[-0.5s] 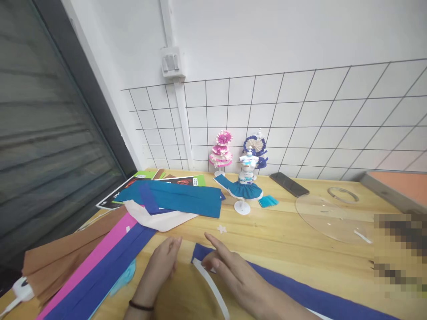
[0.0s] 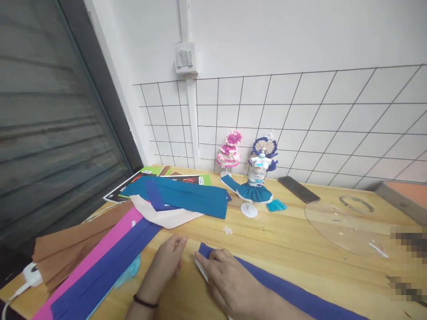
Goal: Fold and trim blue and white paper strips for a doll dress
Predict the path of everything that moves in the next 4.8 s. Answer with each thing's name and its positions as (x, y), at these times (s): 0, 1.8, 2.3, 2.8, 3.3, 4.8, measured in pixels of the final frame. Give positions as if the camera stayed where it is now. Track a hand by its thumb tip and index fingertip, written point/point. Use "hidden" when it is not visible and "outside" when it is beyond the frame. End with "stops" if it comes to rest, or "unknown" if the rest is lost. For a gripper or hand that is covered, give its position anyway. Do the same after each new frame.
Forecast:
narrow white tape strip: (204, 273) hidden (313, 316) stops

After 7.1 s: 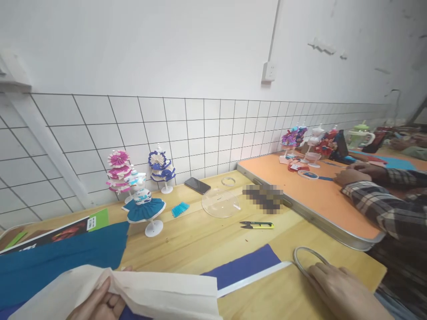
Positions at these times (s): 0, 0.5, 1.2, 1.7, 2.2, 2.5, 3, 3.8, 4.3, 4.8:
wide off-white paper strip: hidden (125, 288) (184, 257) (182, 254) (184, 253) (174, 256) (168, 259) (175, 252) stops

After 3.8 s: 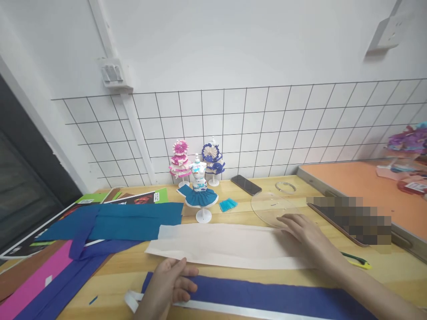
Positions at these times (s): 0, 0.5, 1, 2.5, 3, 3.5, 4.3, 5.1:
wide off-white paper strip: (234, 246) (236, 247) (232, 248) (205, 244) (205, 248) (205, 246) (202, 246) (201, 246)
left hand: (192, 253)/(185, 265) (192, 253)/(185, 273) (205, 270)/(211, 259) (174, 260)/(183, 265) (190, 274)/(206, 273) (188, 274)/(203, 274) (237, 267)/(241, 282) (239, 259)/(238, 273)
right hand: (286, 232)/(276, 224) (279, 262)/(281, 271) (287, 273)/(281, 280) (282, 268)/(274, 270) (296, 276)/(287, 280) (296, 272)/(293, 280) (295, 266)/(293, 273) (297, 263)/(303, 274)

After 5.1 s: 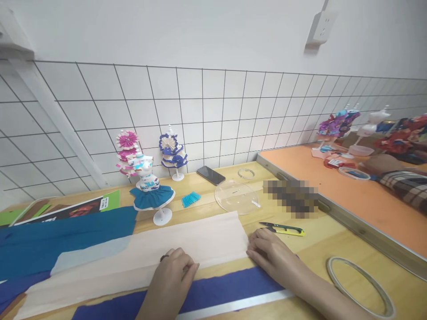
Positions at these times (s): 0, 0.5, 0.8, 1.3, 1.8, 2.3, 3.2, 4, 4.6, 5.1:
wide off-white paper strip: (150, 258) (148, 260) (148, 261) (149, 260) (148, 260) (149, 261) (147, 264) (155, 254) (163, 244) (163, 244)
left hand: (194, 261)/(193, 276) (191, 259)/(195, 259) (191, 262)/(192, 255) (191, 263)/(192, 257) (190, 264)/(193, 256) (199, 270)/(208, 270) (200, 276)/(209, 274) (218, 286)/(217, 271) stops
right hand: (249, 249)/(254, 259) (251, 250)/(256, 259) (250, 248)/(257, 260) (250, 250)/(259, 260) (250, 249)/(259, 256) (250, 254)/(243, 255) (248, 255)/(243, 257) (245, 257)/(244, 264) (246, 262)/(246, 268) (247, 261)/(241, 256)

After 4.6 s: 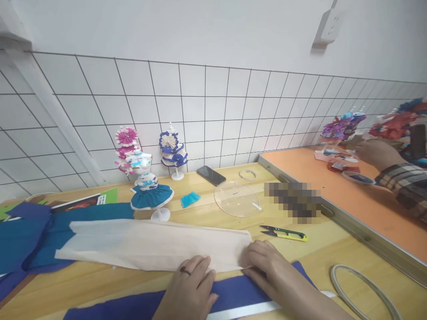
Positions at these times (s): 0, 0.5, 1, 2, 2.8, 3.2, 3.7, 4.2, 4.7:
wide off-white paper strip: (160, 245) (160, 245) (161, 246) (158, 245) (163, 246) (163, 246) (160, 245) (158, 246) (175, 250)
left hand: (215, 293)/(214, 274) (214, 294)/(215, 276) (215, 293)/(215, 274) (216, 298)/(216, 279) (229, 318)/(224, 275) (230, 319)/(225, 274) (230, 318)/(225, 275) (226, 311)/(220, 278) (223, 305)/(216, 276)
right hand: (246, 268)/(246, 274) (247, 267)/(240, 261) (247, 258)/(241, 260) (249, 260)/(248, 271) (246, 278)/(238, 276) (263, 276)/(256, 278) (254, 266)/(249, 274) (245, 273)/(255, 281) (270, 257)/(271, 265)

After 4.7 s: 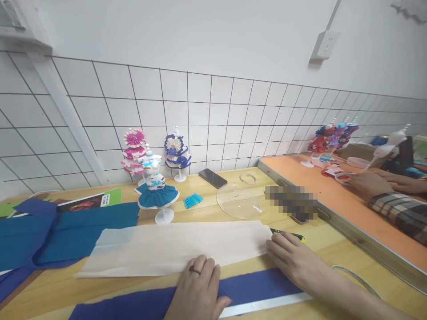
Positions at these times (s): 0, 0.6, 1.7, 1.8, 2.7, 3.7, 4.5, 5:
wide off-white paper strip: (180, 249) (186, 249) (180, 257) (181, 256) (181, 256) (180, 255) (178, 255) (170, 256)
left hand: (227, 302)/(220, 275) (226, 301)/(221, 273) (200, 275)/(204, 267) (199, 275)/(204, 267) (197, 266)/(190, 286) (198, 272)/(190, 288) stops
right hand: (272, 255)/(272, 264) (240, 274)/(233, 271) (243, 266)/(237, 267) (241, 265)/(237, 268) (243, 267)/(237, 268) (238, 273)/(226, 268) (248, 263)/(243, 265) (263, 244)/(261, 248)

